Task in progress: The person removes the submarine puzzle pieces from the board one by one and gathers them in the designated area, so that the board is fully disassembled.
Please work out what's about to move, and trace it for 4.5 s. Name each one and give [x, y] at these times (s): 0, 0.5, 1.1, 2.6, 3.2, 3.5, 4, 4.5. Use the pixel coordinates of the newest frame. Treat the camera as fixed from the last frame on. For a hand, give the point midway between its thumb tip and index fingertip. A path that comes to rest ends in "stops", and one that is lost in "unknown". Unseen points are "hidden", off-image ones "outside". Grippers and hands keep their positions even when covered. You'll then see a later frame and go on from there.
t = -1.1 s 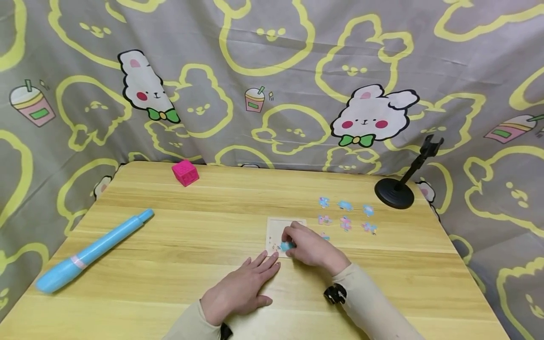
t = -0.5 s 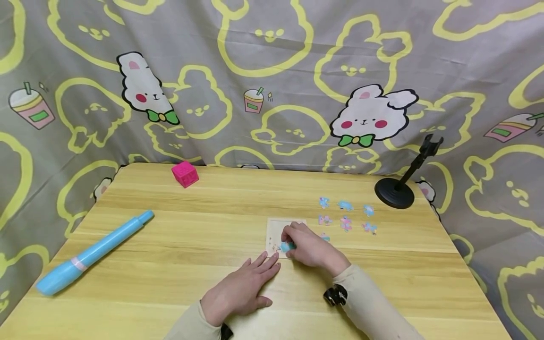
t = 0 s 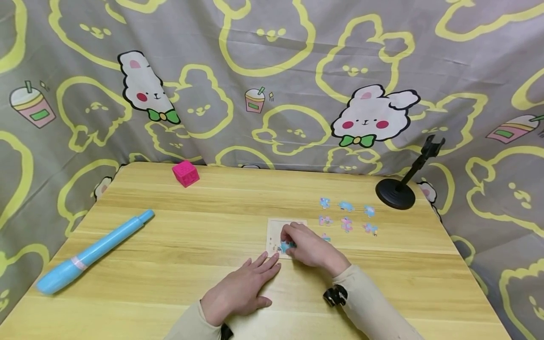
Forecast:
blue puzzle piece: [286, 246] [286, 246] [337, 247] hidden [352, 244] stops
right hand: [285, 248] [286, 243] [334, 242] [323, 241] [297, 252] [298, 253] [297, 252] [298, 248]

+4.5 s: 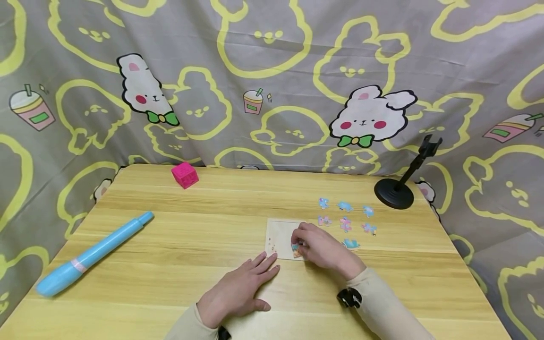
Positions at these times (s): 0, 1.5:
orange and blue corner puzzle piece: [298, 249] [373, 250]
right hand: [297, 249] [374, 244]

